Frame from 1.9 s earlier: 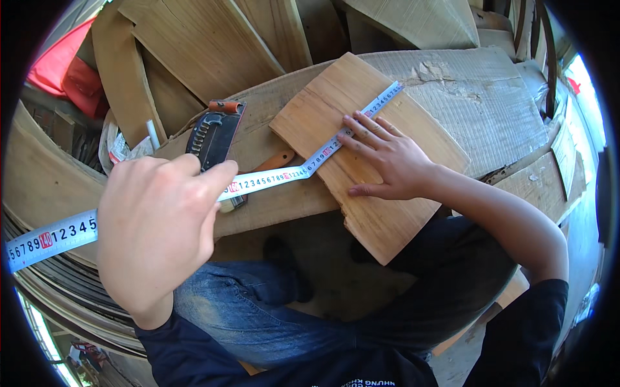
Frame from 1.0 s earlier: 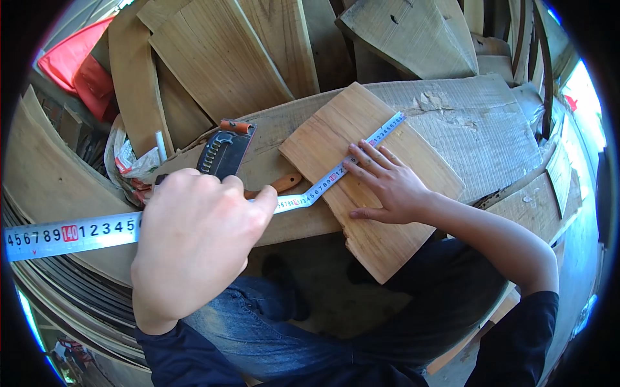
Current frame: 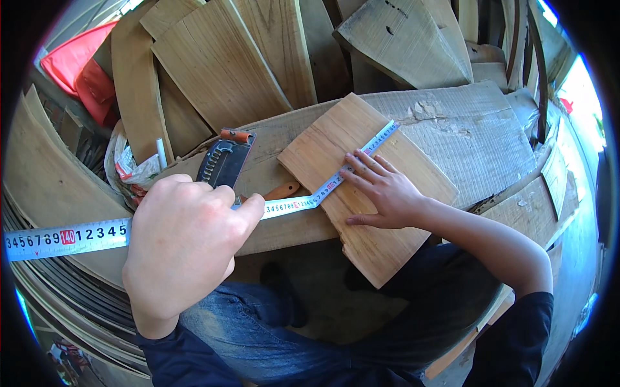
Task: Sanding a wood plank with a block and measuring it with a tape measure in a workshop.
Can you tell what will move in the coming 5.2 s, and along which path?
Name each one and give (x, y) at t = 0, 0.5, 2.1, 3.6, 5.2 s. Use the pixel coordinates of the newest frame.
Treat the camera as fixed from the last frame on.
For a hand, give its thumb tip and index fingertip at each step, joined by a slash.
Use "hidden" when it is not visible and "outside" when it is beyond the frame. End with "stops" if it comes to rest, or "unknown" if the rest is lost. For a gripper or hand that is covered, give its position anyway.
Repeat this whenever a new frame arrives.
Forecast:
left hand: (227, 221)/(239, 209) (215, 223)/(240, 197) (234, 220)/(245, 208) (239, 220)/(253, 204) (239, 222)/(254, 207)

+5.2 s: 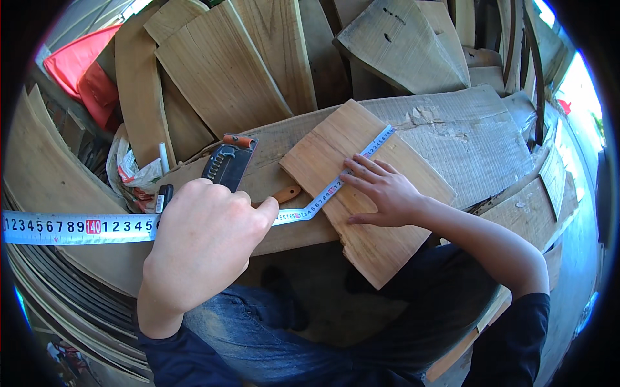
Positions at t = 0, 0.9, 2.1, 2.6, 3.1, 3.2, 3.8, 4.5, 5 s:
metal measuring tape strip: (300, 214) (282, 163) (276, 166) (361, 186) (347, 186) (347, 186) (373, 174) (379, 165) (378, 169)
left hand: (243, 222)/(257, 208) (248, 191)/(259, 161) (292, 172)/(261, 168) (360, 197)/(342, 183) (337, 190)/(337, 181) (337, 190)/(337, 182) (356, 182)/(367, 164) (345, 178)/(346, 140) unknown

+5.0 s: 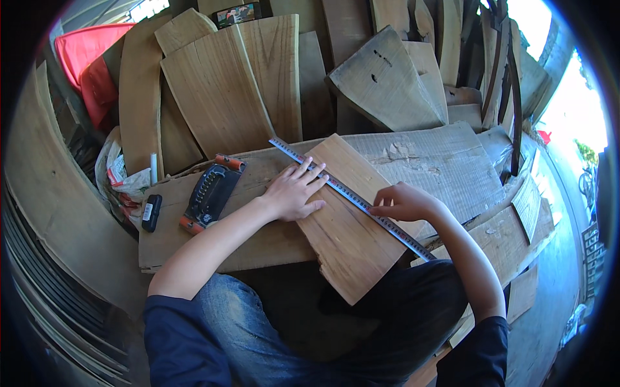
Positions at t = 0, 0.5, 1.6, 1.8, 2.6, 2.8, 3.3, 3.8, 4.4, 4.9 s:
metal measuring tape strip: (355, 198) (355, 199) (357, 200) (357, 201) (362, 201) (361, 202) (364, 203) (377, 212) stops
right hand: (374, 215)/(383, 211) (368, 218)/(372, 202) (370, 215)/(373, 212) (372, 217)/(377, 213) (369, 209)/(364, 201) (368, 210)/(364, 202) (371, 211)/(373, 207) (388, 222)/(393, 216) (382, 210)/(377, 206) (385, 213)/(383, 210)

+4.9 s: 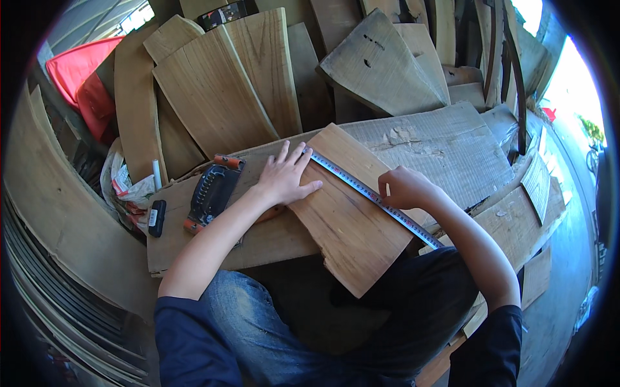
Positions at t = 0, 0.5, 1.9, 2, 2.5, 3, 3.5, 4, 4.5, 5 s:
metal measuring tape strip: (378, 199) (378, 199) (378, 198) (378, 199) (371, 196) (380, 203) (379, 192) (369, 195) (353, 209) (381, 198)
left hand: (320, 185)/(306, 148) (322, 182)/(308, 146) (320, 181)/(308, 145) (320, 182)/(308, 146) (314, 178)/(303, 143) (316, 182)/(306, 146) (298, 194)/(288, 183) (266, 216)/(254, 216) (239, 241)/(228, 236) (239, 226)/(240, 223)
right hand: (388, 201)/(387, 197) (387, 200)/(388, 198) (379, 203)/(368, 178) (379, 204)/(369, 178) (373, 194)/(372, 173) (380, 207)/(385, 197) (382, 193)/(374, 190) (364, 199)/(358, 189) (365, 199)/(363, 171) (314, 267)/(302, 245)

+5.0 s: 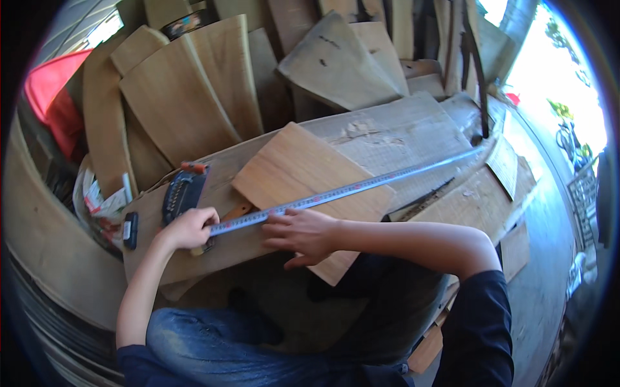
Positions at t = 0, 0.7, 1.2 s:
metal measuring tape strip: (347, 190) (377, 157) (366, 88)
short reddish wood plank: (313, 195) (324, 195) (360, 158)
left hand: (212, 229)/(213, 226) (264, 187)/(251, 196) (259, 151)/(248, 164)
right hand: (289, 262)/(274, 241) (295, 255)/(300, 243) (317, 205)/(334, 198)

